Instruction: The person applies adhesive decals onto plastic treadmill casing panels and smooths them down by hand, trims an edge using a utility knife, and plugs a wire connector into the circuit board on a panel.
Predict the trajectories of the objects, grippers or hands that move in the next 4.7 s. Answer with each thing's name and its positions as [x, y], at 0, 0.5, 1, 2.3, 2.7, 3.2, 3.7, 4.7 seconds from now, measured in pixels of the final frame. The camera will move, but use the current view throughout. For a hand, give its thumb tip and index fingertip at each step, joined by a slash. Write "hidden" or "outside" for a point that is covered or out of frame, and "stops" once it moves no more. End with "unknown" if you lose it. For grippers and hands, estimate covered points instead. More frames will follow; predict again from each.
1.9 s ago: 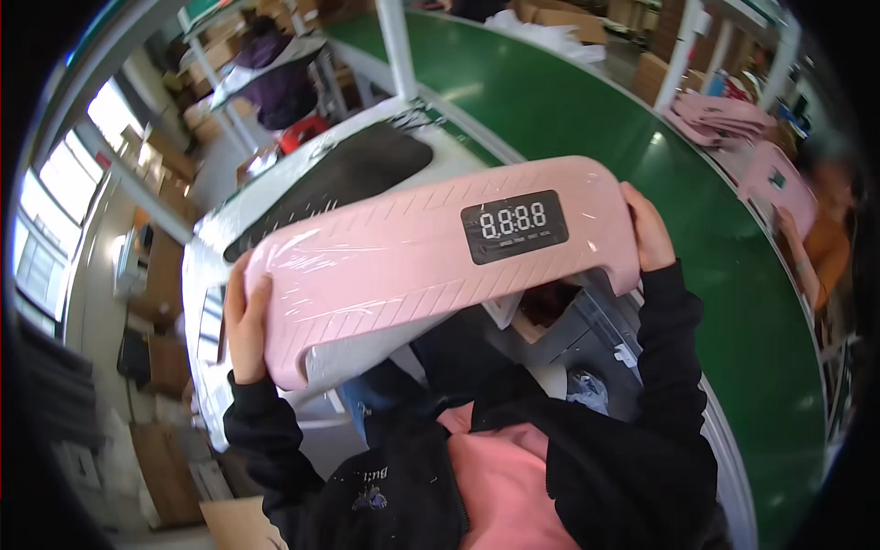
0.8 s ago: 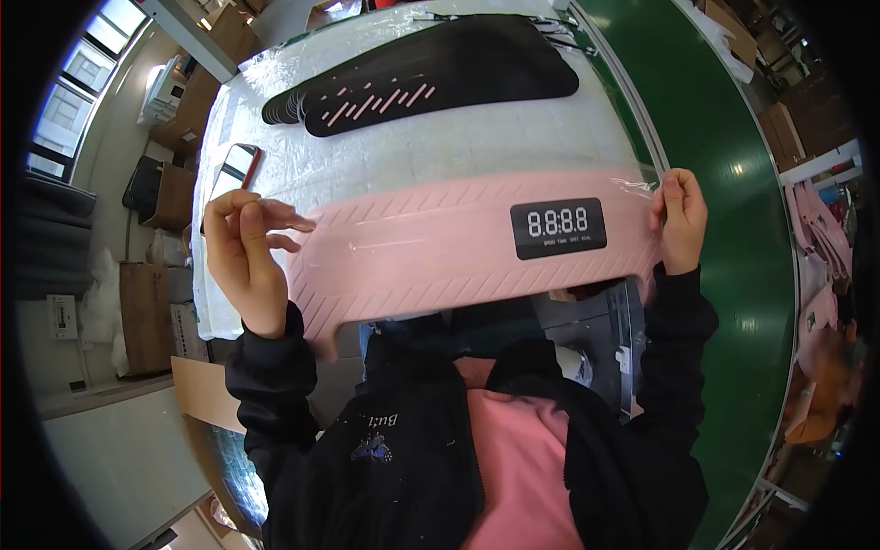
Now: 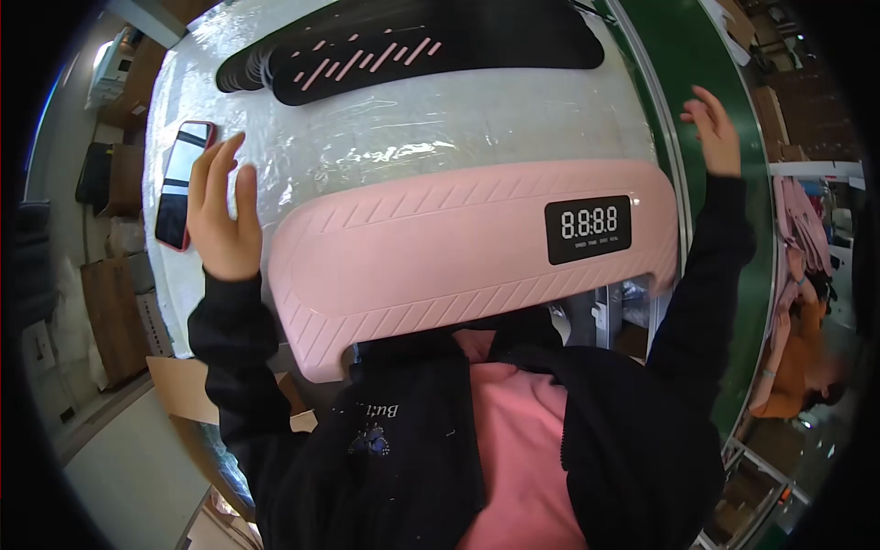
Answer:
pink treadmill casing panel: [474, 247] [473, 253] [461, 221] [479, 226] stops
black slotted decal: [440, 48] [440, 48] [440, 48] [432, 47] [432, 51] [569, 0] outside outside
white backing sheet: hidden hidden hidden hidden [317, 102] [346, 80] [390, 112] [390, 112]
left hand: [252, 159]/[242, 133] [248, 216]/[287, 190] [282, 184]/[303, 168] [279, 85]/[282, 103] [272, 86]/[281, 97] [232, 157]/[222, 166] [291, 33]/[241, 39] unknown
right hand: [693, 101]/[689, 87] [344, 407]/[298, 341] [409, 458]/[347, 436] [310, 101]/[294, 59] [277, 129]/[300, 111] [705, 2]/[699, 7] unknown

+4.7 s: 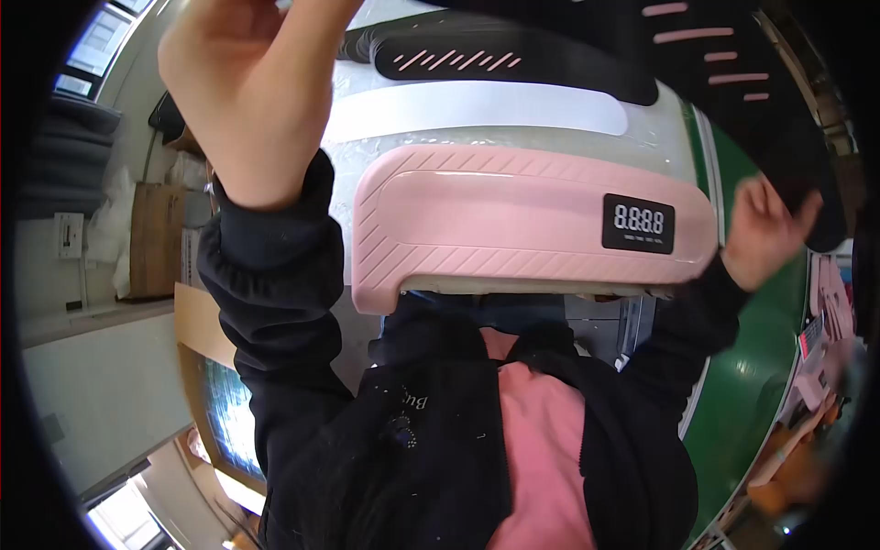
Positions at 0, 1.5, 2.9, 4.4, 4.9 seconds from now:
pink treadmill casing panel: [529, 220] [508, 231] [514, 240] [600, 238] [608, 237]
black slotted decal: [619, 34] [555, 266] [541, 272] [657, 206] [664, 217]
left hand: outside [391, 205]/[379, 220] [394, 201]/[378, 214] [349, 202]/[349, 214] [352, 195]/[356, 209]
right hand: [818, 200]/[802, 176] [733, 251]/[732, 252] [728, 251]/[730, 250] [695, 233]/[700, 230] [703, 236]/[710, 262]

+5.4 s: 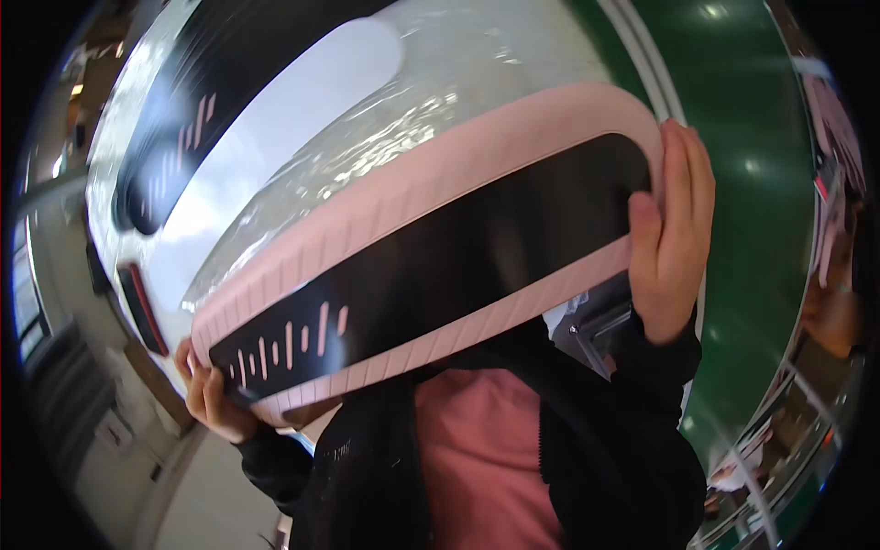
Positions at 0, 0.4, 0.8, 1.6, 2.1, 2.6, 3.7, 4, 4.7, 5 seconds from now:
pink treadmill casing panel: [440, 254] [419, 253] [372, 281] [406, 246] [330, 312] [283, 337] [266, 357] [279, 354] [347, 333] [352, 295]
black slotted decal: [440, 268] [415, 271] [360, 305] [404, 257] [327, 324] [291, 341] [272, 359] [285, 355] [350, 326] [356, 290]
left hand: [211, 373]/[224, 376] [219, 374]/[228, 382] [219, 374]/[228, 376] [220, 370]/[228, 380] [220, 374]/[225, 378] [222, 371]/[224, 372] [198, 393]/[191, 325] [218, 364]/[195, 321] [292, 363]/[219, 363] [394, 430]/[351, 389]
right hand: [648, 173]/[671, 132] [331, 433]/[293, 334] [350, 405]/[340, 297] [336, 441]/[289, 419] [294, 422]/[255, 325] [296, 438]/[250, 364] [233, 346]/[212, 287] [236, 327]/[207, 292] [468, 360]/[509, 281] [459, 342]/[502, 269]

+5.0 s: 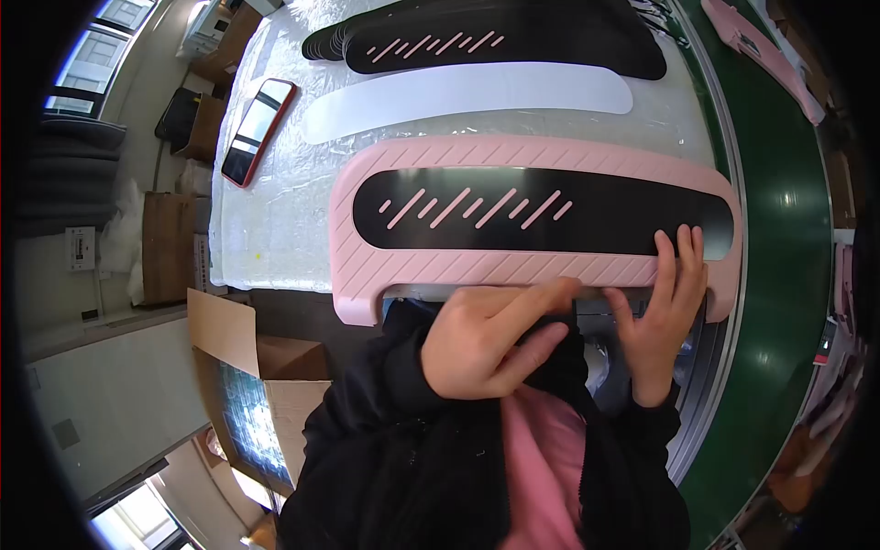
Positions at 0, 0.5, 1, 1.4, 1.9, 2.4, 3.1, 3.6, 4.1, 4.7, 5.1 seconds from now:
pink treadmill casing panel: [543, 213] [540, 221] [563, 213] [544, 218] [536, 222] [527, 224] [609, 234] [802, 339] [806, 295] [793, 380] [793, 380]
pink treadmill casing panel: [763, 55] [763, 55] [763, 55] [763, 55] [763, 55] [763, 55] [763, 55] [763, 55] [763, 55] [812, 170] hidden
black slotted decal: [550, 210] [544, 216] [579, 212] [555, 217] [542, 217] [528, 216] [597, 199] hidden hidden hidden hidden
left hand: [544, 322]/[556, 249] [545, 355]/[570, 281] [461, 273]/[468, 209] [479, 245]/[473, 205] [473, 240]/[475, 188] [456, 261]/[466, 220] [427, 254]/[421, 222] [557, 342]/[598, 369] [544, 194]/[556, 186] [523, 184]/[530, 179] [538, 169]/[550, 151]
right hand: [603, 285]/[663, 231] [606, 279]/[659, 228] [632, 285]/[664, 244] [621, 283]/[653, 239] [621, 281]/[649, 237] [622, 280]/[650, 237] [657, 268]/[691, 235] [814, 360]/[809, 357] [802, 310]/[798, 312] [762, 152]/[769, 148] unknown

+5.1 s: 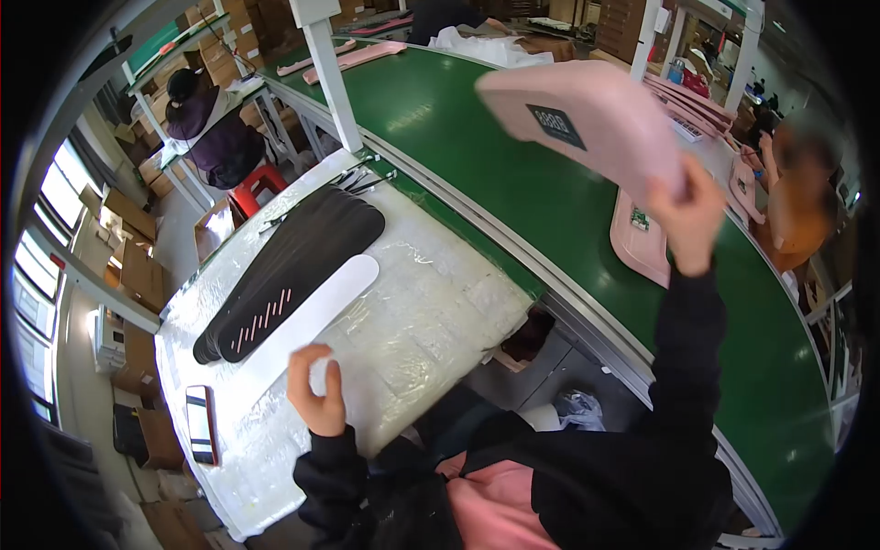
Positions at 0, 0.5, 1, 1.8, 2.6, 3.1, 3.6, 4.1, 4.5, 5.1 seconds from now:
pink treadmill casing panel: [591, 121] [381, 385] [364, 403] [359, 403] [359, 403] [360, 405] stops
black slotted decal: [296, 282] [296, 282] [296, 282] [296, 282] [296, 282] [296, 282] [289, 288] [278, 290] [280, 293] [394, 178]
white backing sheet: hidden hidden hidden hidden hidden hidden hidden hidden [253, 348] [279, 336]
clear protective film: [591, 124] [371, 395] [357, 401] [301, 348] [266, 386] stops
left hand: [330, 363]/[325, 352] [248, 460]/[232, 441] [259, 461]/[248, 455] [190, 408]/[193, 404] [223, 421]/[227, 409] [249, 426]/[260, 420] [215, 360]/[213, 366] [208, 349]/[218, 360] [208, 352]/[218, 356] [218, 409]/[217, 419]
right hand: [660, 178]/[666, 151] [558, 287]/[532, 288] [454, 293]/[459, 281] [446, 236]/[451, 239] [469, 230]/[465, 209] [308, 493]/[283, 425] [247, 343]/[231, 331] [226, 358]/[206, 344] [225, 361]/[209, 351] [408, 113]/[410, 118]

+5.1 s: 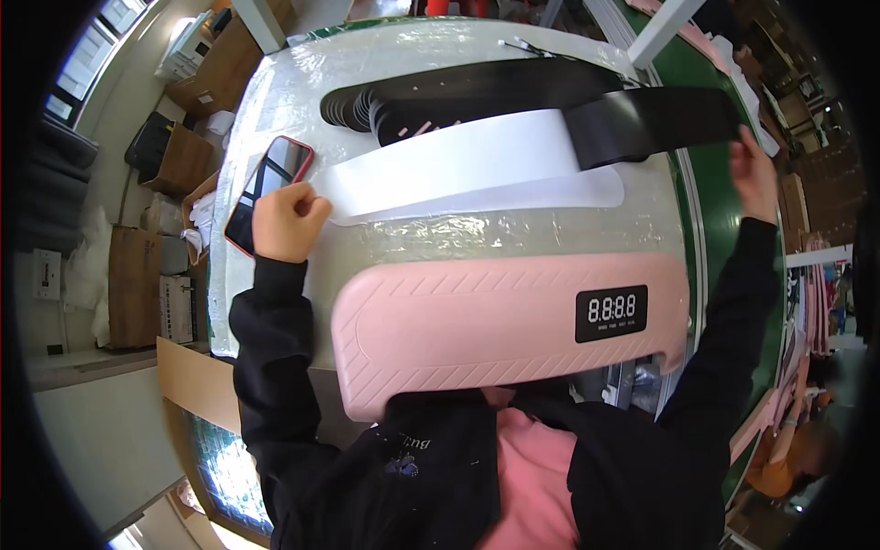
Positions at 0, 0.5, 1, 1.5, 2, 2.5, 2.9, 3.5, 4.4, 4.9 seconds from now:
pink treadmill casing panel: [509, 323] [509, 323] [509, 323] [500, 303] [508, 299] [508, 299] [508, 299] [496, 320] [494, 333] [494, 334]
black slotted decal: [646, 121] [805, 158] [748, 148] [588, 148] [702, 180] [766, 209] [519, 240] [545, 342] [544, 362] [542, 365]
white backing sheet: [447, 158] [472, 183] stops
left hand: [321, 200]/[309, 211] [368, 160]/[329, 165] [812, 237]/[783, 234] [585, 5]/[511, 17] outside [438, 122]/[414, 62] [339, 332]/[353, 329] [371, 341]/[361, 346] stops
right hand: [746, 127]/[743, 132] [853, 207]/[847, 191] [763, 239]/[766, 231] [491, 300]/[503, 256] [657, 203]/[602, 201] [788, 247]/[784, 236] [730, 303]/[726, 296] [704, 314]/[699, 308] stops

